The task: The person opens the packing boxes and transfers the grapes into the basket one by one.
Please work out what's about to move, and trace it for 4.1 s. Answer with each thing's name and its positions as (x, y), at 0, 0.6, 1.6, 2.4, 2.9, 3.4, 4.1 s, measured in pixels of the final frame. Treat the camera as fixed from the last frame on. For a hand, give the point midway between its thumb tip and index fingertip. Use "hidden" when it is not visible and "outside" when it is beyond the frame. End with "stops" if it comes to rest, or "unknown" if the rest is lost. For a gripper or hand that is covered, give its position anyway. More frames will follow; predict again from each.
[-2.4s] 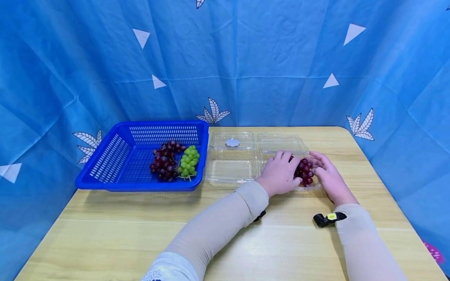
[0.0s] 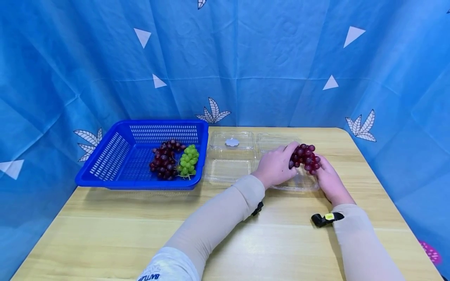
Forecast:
bunch of red grapes: (299, 158) (293, 136) (178, 119) (141, 154) (138, 157) stops
left hand: (296, 156) (289, 132) (174, 116) (135, 149) (143, 136) (163, 133) (186, 142)

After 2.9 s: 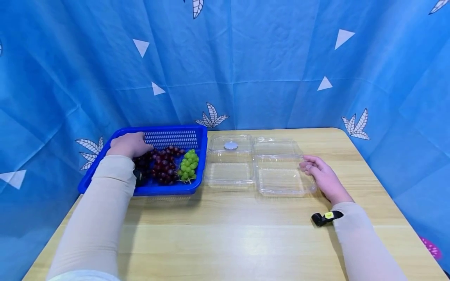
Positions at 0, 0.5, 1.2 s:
left hand: (144, 141) (163, 137) (186, 145)

